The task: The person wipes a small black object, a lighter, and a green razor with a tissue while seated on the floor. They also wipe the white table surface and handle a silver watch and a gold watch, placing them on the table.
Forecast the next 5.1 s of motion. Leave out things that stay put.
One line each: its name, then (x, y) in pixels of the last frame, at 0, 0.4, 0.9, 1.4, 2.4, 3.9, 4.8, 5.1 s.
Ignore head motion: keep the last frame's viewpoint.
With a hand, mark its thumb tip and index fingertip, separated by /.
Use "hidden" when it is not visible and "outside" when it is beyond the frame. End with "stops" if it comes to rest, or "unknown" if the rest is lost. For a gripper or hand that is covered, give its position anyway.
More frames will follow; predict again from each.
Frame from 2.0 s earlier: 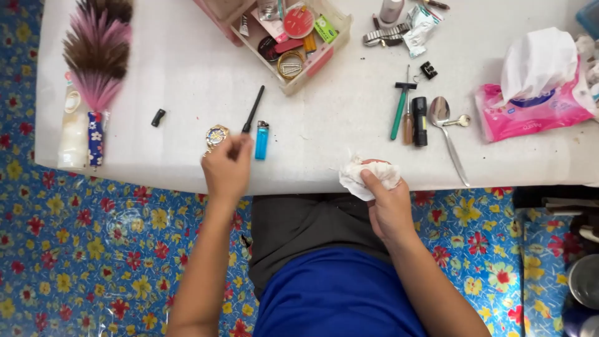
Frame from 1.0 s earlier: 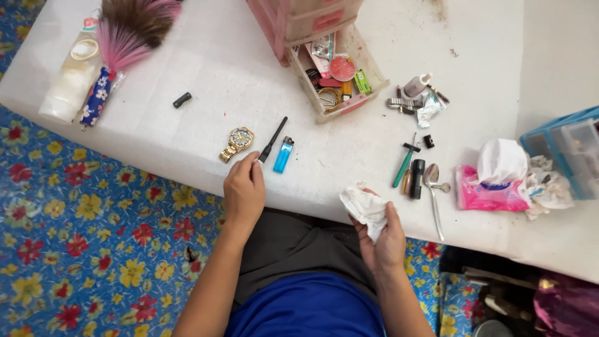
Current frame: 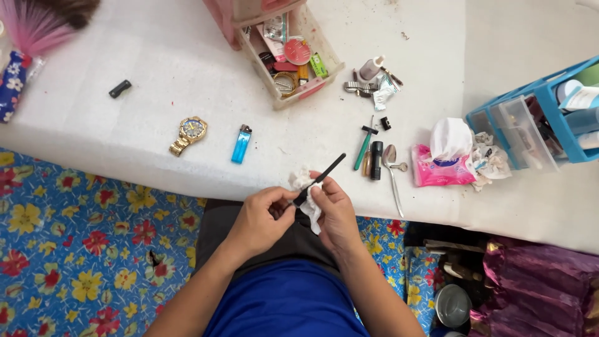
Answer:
thin black brush: (317, 182) (318, 197) (310, 194) (298, 195) (283, 186) (285, 198) (281, 166) (314, 81)
crumpled white tissue: (308, 195) (322, 201) (317, 203) (323, 199) hidden (297, 230) (323, 208) (330, 128)
left hand: (296, 207)/(299, 195) (292, 217)/(299, 204) (299, 210)/(300, 201) (289, 206)/(292, 200) (281, 183)/(280, 178) (277, 189)/(276, 187) (263, 173)/(259, 166) (268, 180)/(267, 173)
right hand: (313, 189)/(311, 175) (325, 188)/(330, 180) (317, 187)/(326, 177) (319, 186)/(322, 180) (286, 197)/(291, 189) (293, 215)/(308, 224) (317, 178)/(312, 183) (332, 107)/(329, 112)

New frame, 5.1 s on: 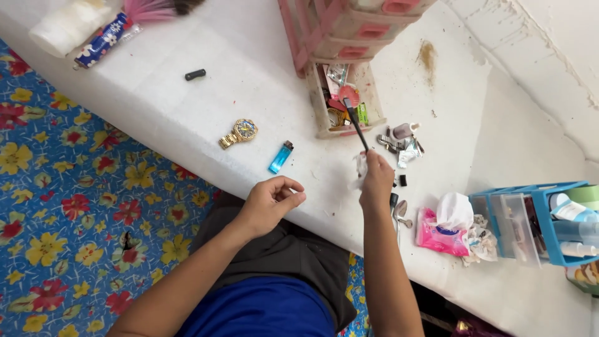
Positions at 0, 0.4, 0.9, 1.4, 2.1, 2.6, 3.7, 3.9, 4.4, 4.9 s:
thin black brush: (357, 125) (351, 93) stops
crumpled white tissue: (360, 168) (356, 160) (372, 246) (324, 245) (333, 203) (324, 219) (325, 233) (321, 244) (326, 255) (326, 255)
small black and green spirit level: (195, 75) (195, 75) (195, 75) (193, 76) (319, 208) (307, 209) (318, 213) (320, 215) (320, 228) (317, 225)
left hand: (303, 196)/(302, 190) (300, 195)/(299, 190) (227, 132)/(229, 131) (192, 80)/(194, 74) (319, 216)/(316, 208) (307, 216)/(309, 200) (311, 212)/(321, 205) (317, 214)/(324, 211) (327, 240)/(334, 207) (327, 234)/(322, 208)
right hand: (369, 152)/(364, 155) (368, 136)/(366, 127) (371, 243)/(377, 228) (335, 235)/(324, 231) (333, 207)/(336, 201) (321, 214)/(326, 205) (335, 219)/(326, 209) (324, 226)/(315, 217) (324, 226)/(315, 227) (325, 224)/(315, 228)

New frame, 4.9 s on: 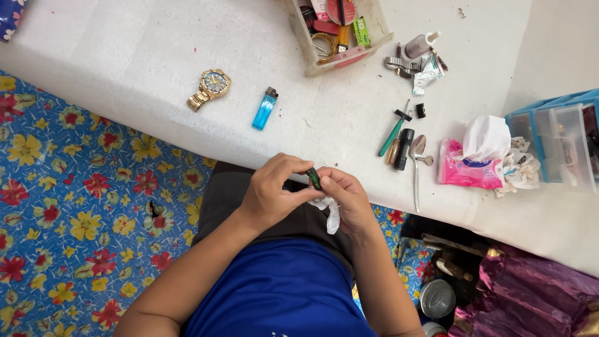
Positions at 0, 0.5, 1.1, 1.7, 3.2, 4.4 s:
crumpled white tissue: (328, 210) (332, 209) (340, 206) stops
small black and green spirit level: (314, 179) (322, 180) (430, 76) (528, 49) (525, 42) (528, 38)
left hand: (324, 189)/(314, 161) (315, 177)/(324, 166) (393, 79)/(394, 55) (447, 46)/(480, 24) (456, 42)/(482, 12) (460, 42)/(479, 8)
right hand: (324, 176)/(314, 182) (332, 177)/(320, 189) (353, 169)/(330, 188) stops

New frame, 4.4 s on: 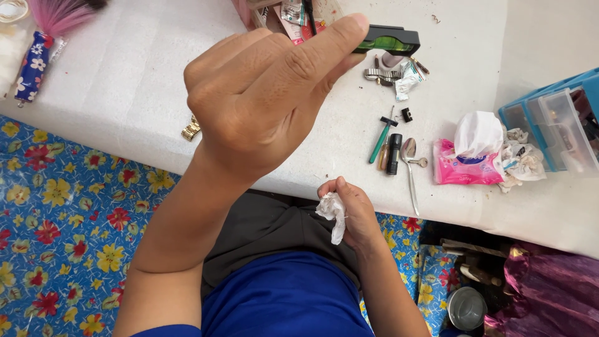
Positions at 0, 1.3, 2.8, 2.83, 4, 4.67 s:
crumpled white tissue: (332, 213) (332, 213) (303, 173) (305, 174) (315, 193) (317, 192)
small black and green spirit level: (385, 40) (377, 38) (291, 179) (292, 179) (321, 181) (322, 178)
left hand: (358, 50)/(353, 21) (350, 44)/(346, 21) (294, 177)/(299, 171) (295, 178)/(298, 171) (313, 189)/(309, 170) (314, 186)/(311, 171)
right hand: (338, 177)/(320, 197) (338, 178)/(321, 197) (307, 191)/(293, 186) (315, 187)/(301, 182) (326, 182)/(327, 174) (329, 179)/(329, 170)

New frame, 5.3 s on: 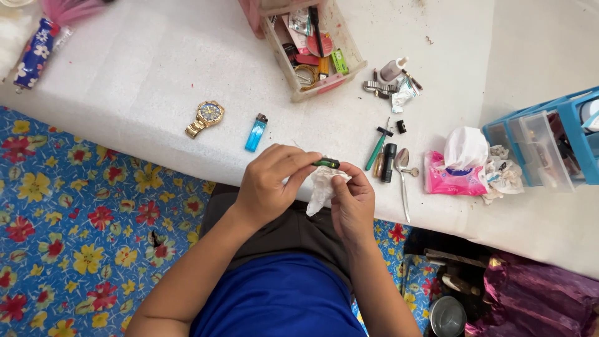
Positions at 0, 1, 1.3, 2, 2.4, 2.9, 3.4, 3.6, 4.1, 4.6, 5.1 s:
crumpled white tissue: (323, 187) (335, 182) (334, 182) (332, 182) (332, 182) (358, 177) (321, 162) (321, 161) (319, 172) (325, 190) (327, 193)
small black and green spirit level: (325, 163) (337, 145) (338, 145) (336, 144) (333, 144) (335, 153) (322, 154) (319, 155) (321, 156) (328, 164) (330, 168)
left hand: (315, 162)/(322, 155) (325, 144)/(333, 139) (325, 144)/(333, 138) (323, 142)/(332, 136) (320, 143)/(330, 136) (327, 159)/(329, 147) (317, 160)/(322, 152) (316, 161)/(319, 153) (312, 159)/(314, 151) (319, 165)/(320, 156) (324, 173)/(324, 159)
right hand: (334, 177)/(338, 165) (349, 175)/(350, 164) (348, 176)/(348, 165) (345, 176)/(345, 165) (343, 176)/(344, 165) (362, 178)/(378, 168) (322, 169)/(321, 160) (326, 169)/(321, 160) (323, 176)/(324, 165) (339, 172)/(334, 159) (336, 172)/(333, 163)

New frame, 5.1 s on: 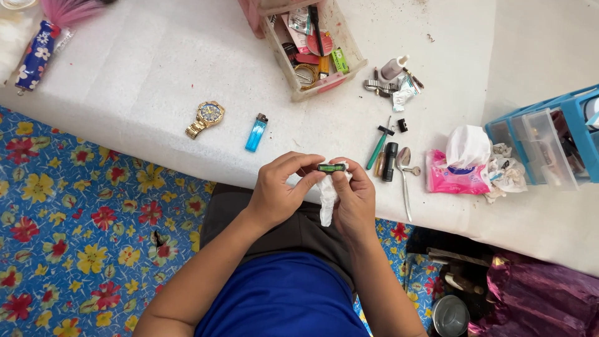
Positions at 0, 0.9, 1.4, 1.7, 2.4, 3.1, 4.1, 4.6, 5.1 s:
crumpled white tissue: (328, 192) (325, 193) (326, 194) (325, 194) (327, 195) (322, 187) (329, 203) (340, 208) (357, 201)
small black and green spirit level: (331, 168) (329, 169) (328, 168) (328, 167) (329, 165) (330, 169) (327, 178) (330, 165) (321, 76)
left hand: (325, 173)/(325, 158) (321, 169)/(326, 160) (319, 168)/(325, 159) (319, 167)/(325, 159) (321, 169)/(321, 158) (328, 182)/(321, 159) (326, 184)/(328, 174) (335, 172)/(335, 162) (283, 104)/(276, 96)
right hand: (337, 171)/(334, 162) (332, 174)/(334, 158) (336, 171)/(335, 159) (336, 170)/(333, 159) (338, 171)/(334, 161) (336, 173)/(335, 161) (325, 179)/(327, 183) (347, 177)/(343, 189) (363, 197)/(369, 182)

